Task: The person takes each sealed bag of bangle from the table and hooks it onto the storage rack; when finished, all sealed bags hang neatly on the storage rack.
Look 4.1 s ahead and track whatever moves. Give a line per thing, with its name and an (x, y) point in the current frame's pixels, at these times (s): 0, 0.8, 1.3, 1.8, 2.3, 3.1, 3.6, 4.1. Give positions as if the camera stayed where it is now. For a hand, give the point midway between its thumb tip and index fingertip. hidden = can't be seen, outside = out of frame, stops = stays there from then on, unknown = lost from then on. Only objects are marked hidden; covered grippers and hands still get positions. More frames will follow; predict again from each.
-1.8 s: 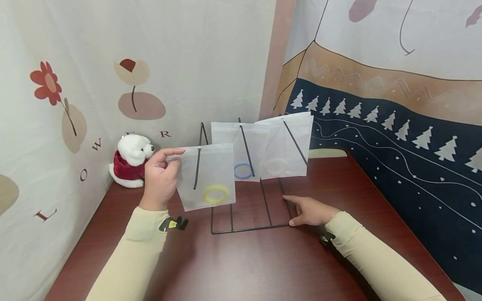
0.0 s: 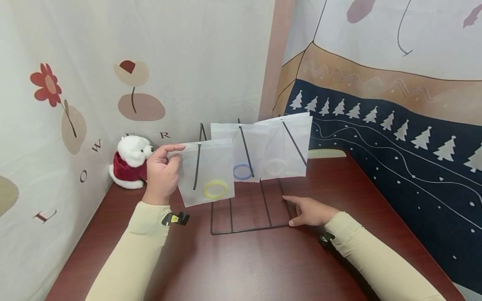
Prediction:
translucent sealed bag with yellow bangle: (206, 172) (205, 170) (205, 168) (204, 167) (204, 166) (204, 164) (203, 162) hidden
left hand: (173, 151) (174, 147) (174, 146) (174, 144) (174, 143) (175, 140) (175, 139) unknown

